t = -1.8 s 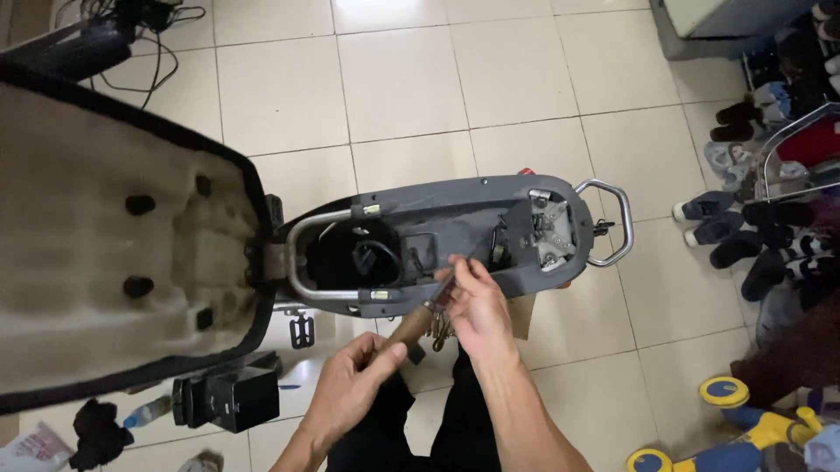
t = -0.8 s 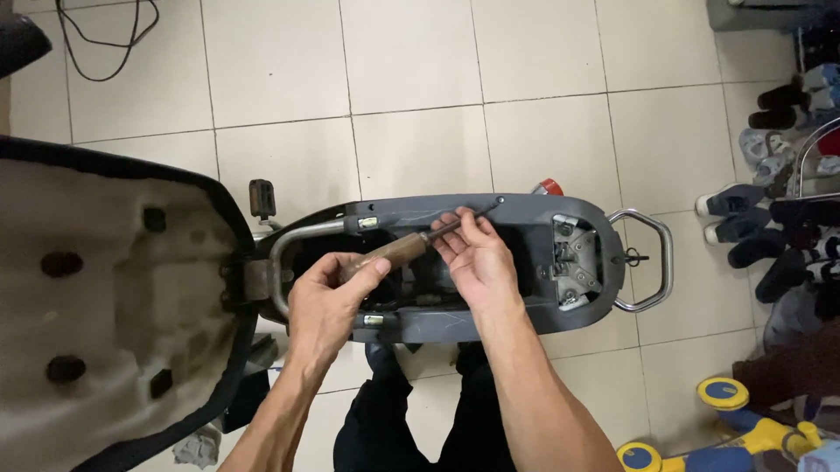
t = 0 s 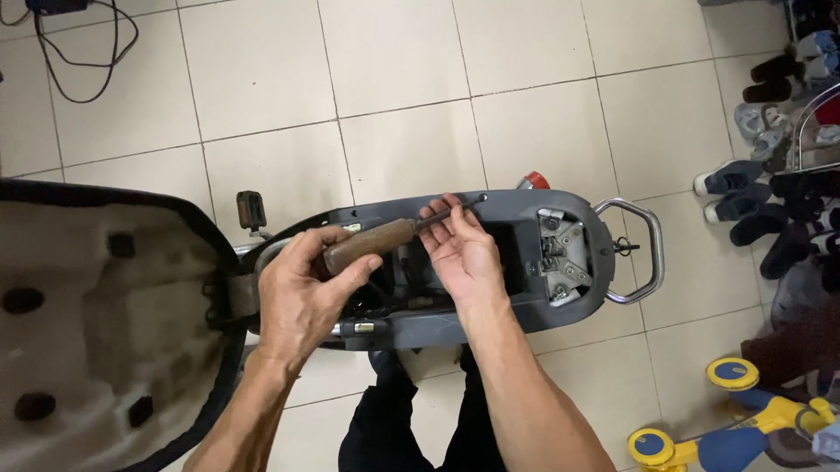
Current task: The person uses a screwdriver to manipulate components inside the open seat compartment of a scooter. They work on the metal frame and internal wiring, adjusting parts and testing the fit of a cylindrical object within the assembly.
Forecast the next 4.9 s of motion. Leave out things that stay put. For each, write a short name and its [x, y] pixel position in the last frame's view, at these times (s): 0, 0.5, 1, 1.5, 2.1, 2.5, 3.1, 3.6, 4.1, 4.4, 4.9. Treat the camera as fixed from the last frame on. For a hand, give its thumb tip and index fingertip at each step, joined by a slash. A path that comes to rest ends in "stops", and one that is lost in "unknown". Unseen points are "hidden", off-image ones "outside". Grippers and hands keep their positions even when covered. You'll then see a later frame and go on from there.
wooden-handled screwdriver: [394, 233] [398, 216] [394, 211] [393, 201] [380, 190] [396, 188] [393, 196] stops
left hand: [377, 261]/[348, 238] [376, 216]/[346, 227] [379, 203]/[357, 206] [381, 195]/[344, 202] [398, 190]/[350, 183] [381, 184]/[340, 188] [372, 182]/[359, 203] [376, 178]/[361, 201] [373, 190]/[351, 187] [353, 167]/[347, 204] [364, 177]/[344, 214]
right hand: [456, 205]/[447, 196] [453, 200]/[444, 193] [449, 187]/[437, 193] [443, 183]/[431, 202] [397, 206]/[399, 175] [391, 215]/[407, 172] [400, 210]/[407, 188] [405, 209]/[409, 190] [407, 209]/[408, 183] [401, 222]/[416, 179] [422, 195]/[429, 189]

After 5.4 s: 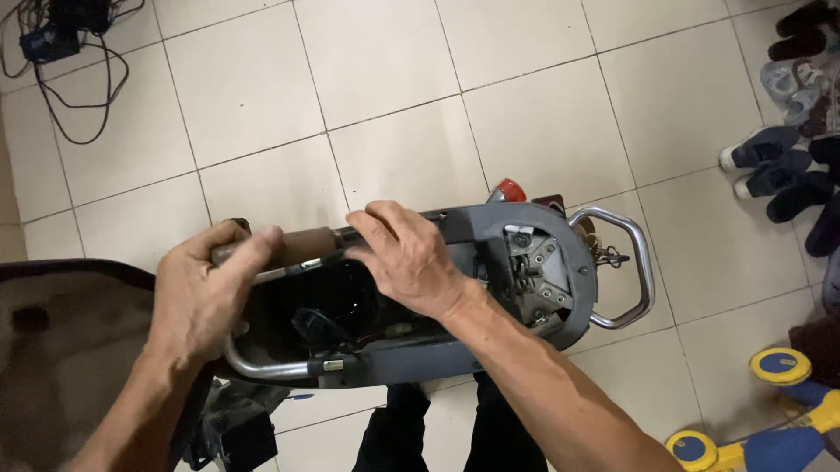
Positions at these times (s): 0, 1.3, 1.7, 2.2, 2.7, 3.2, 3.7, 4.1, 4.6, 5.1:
wooden-handled screwdriver: [315, 244] [312, 232] [309, 246] [284, 280] [698, 185] [767, 218] [629, 233] [542, 309] [508, 332] [431, 379]
left hand: [270, 236]/[256, 257] [207, 231]/[248, 287] [398, 248]/[391, 254] [411, 222]/[404, 214] [441, 226]/[429, 226] [426, 217]/[425, 223] [506, 334]/[515, 330] [528, 357]/[528, 361] [509, 341]/[507, 355] [325, 330]/[370, 373]
right hand: [350, 240]/[353, 220] [362, 222]/[355, 222] [362, 234]/[352, 229] [375, 256]/[347, 247] [601, 245]/[604, 229] [659, 259]/[665, 234] [592, 306]/[584, 296] [522, 371]/[537, 379] [536, 381]/[533, 352] [496, 397]/[487, 374]

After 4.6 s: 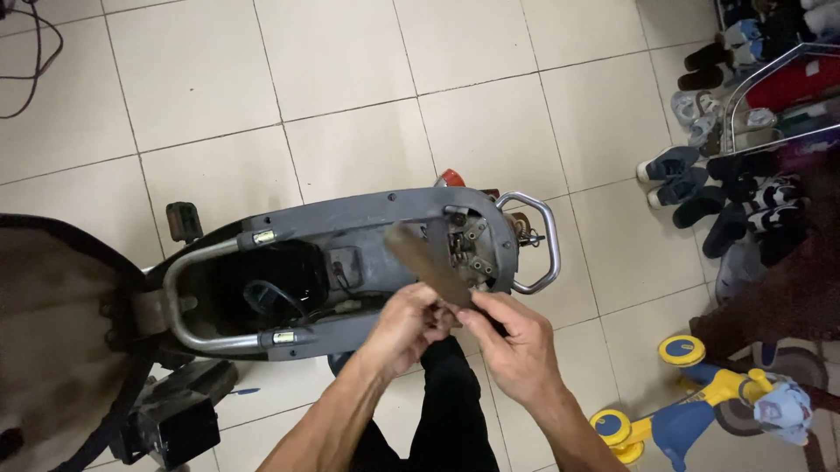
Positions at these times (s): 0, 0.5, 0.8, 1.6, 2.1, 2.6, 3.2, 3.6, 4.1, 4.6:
wooden-handled screwdriver: [442, 278] [377, 315] [373, 298] [416, 239] [415, 241] [416, 243] [423, 249] [427, 249] [430, 259] [433, 262]
left hand: [446, 294]/[443, 304] [284, 276]/[324, 316] [271, 285]/[288, 322] [374, 248]/[360, 238] [367, 253]/[364, 239] [366, 260]/[362, 246] [384, 265]/[377, 255] [395, 247]/[384, 277] [391, 284]/[378, 269] [389, 273]/[384, 286]
right hand: [463, 316]/[462, 294] [430, 325]/[423, 304] [423, 298]/[419, 280] [462, 240]/[456, 224] [455, 245]/[458, 227] [453, 247]/[459, 227] [457, 251]/[463, 229] [460, 251]/[463, 228] [485, 242]/[497, 222] [515, 247]/[548, 224]

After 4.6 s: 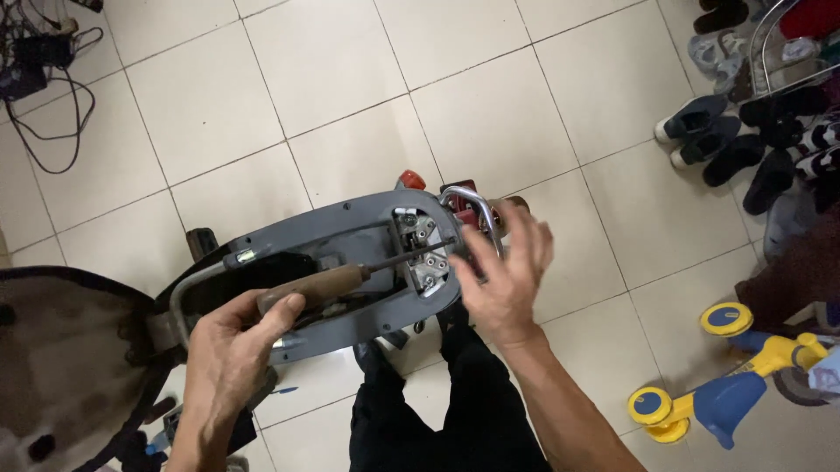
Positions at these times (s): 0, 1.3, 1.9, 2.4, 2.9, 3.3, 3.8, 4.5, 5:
wooden-handled screwdriver: [345, 278] [346, 276] [345, 267] [338, 272] [318, 279] [331, 270] [334, 267] [325, 269] [333, 268]
left hand: [294, 295]/[302, 305] [303, 312]/[297, 290] [304, 294]/[302, 286] [304, 289]/[293, 292] [298, 307]/[290, 287] [289, 278]/[291, 296] [292, 262]/[286, 286] [299, 286]/[287, 289] [297, 272]/[295, 304]
right hand: [447, 250]/[467, 226] [445, 248]/[446, 235] [448, 250]/[447, 237] [348, 284]/[349, 246] [326, 290]/[327, 254] [338, 285]/[339, 250] [339, 277]/[335, 247] [338, 276]/[339, 250] [340, 286]/[343, 246]

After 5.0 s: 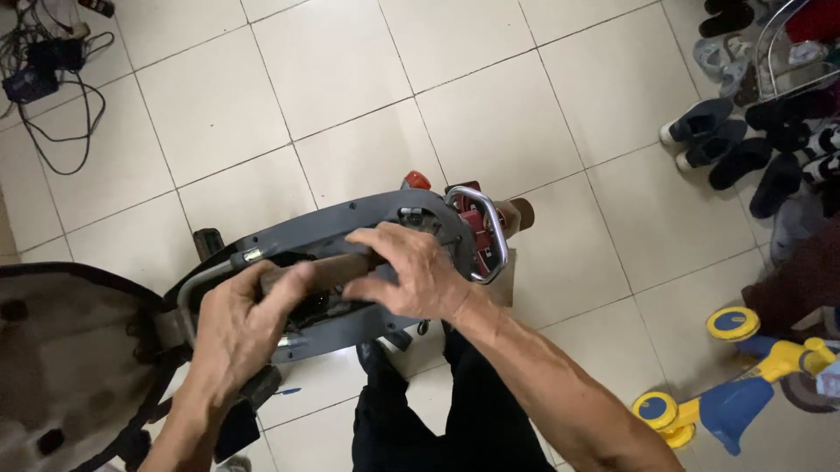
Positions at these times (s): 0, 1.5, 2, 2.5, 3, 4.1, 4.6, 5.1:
wooden-handled screwdriver: [341, 267] [348, 270] [346, 260] [347, 263] [339, 268] [347, 286] [334, 301] [292, 335]
left hand: [306, 270]/[303, 302] [303, 255]/[307, 297] [302, 262]/[300, 265] [301, 265]/[294, 271] [295, 252]/[292, 292] [310, 284]/[306, 320] [290, 302]/[293, 342] [247, 340]/[248, 368]
right hand: [347, 285]/[351, 246] [383, 262]/[384, 246] [392, 260]/[393, 236] [453, 251]/[451, 242] [453, 252]/[455, 240] [450, 252]/[460, 237] [451, 259]/[446, 251] [463, 306]/[463, 299]

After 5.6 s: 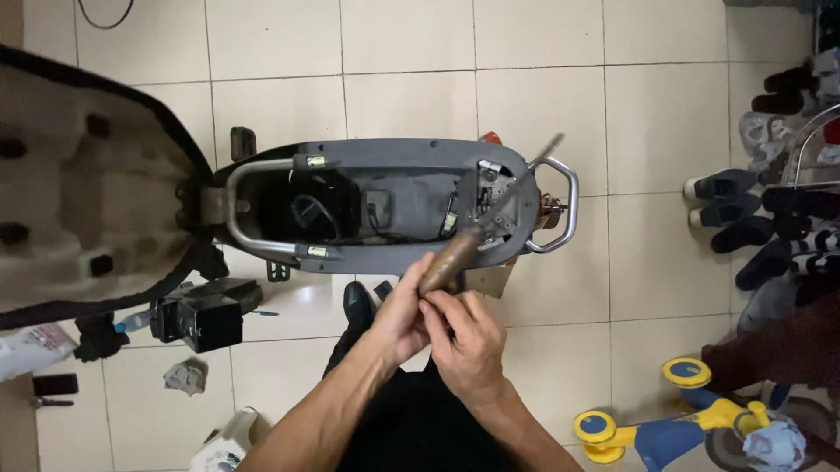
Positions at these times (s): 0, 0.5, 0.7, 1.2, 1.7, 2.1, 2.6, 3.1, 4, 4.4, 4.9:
wooden-handled screwdriver: [466, 244] [472, 284] [460, 312] [341, 317] [315, 322] [260, 343] [247, 355] [255, 353] [249, 349] [240, 349] [248, 350]
left hand: [428, 256]/[446, 280] [433, 283]/[442, 310] [418, 306]/[421, 343] [297, 319]/[306, 334] [274, 333]/[276, 345] [219, 361]/[218, 377] [202, 369]/[211, 384] [208, 370]/[212, 388] [207, 368]/[212, 383] [197, 372]/[203, 383] [204, 368]/[214, 379]
right hand: [426, 303]/[427, 296] [431, 335]/[443, 334] [490, 298]/[494, 285] [395, 287]/[398, 287] [368, 284]/[367, 294] [363, 297]/[387, 251] [400, 282]/[401, 248] [358, 278]/[370, 253] [328, 277]/[335, 246] [314, 273]/[324, 249] [313, 252]/[323, 232]

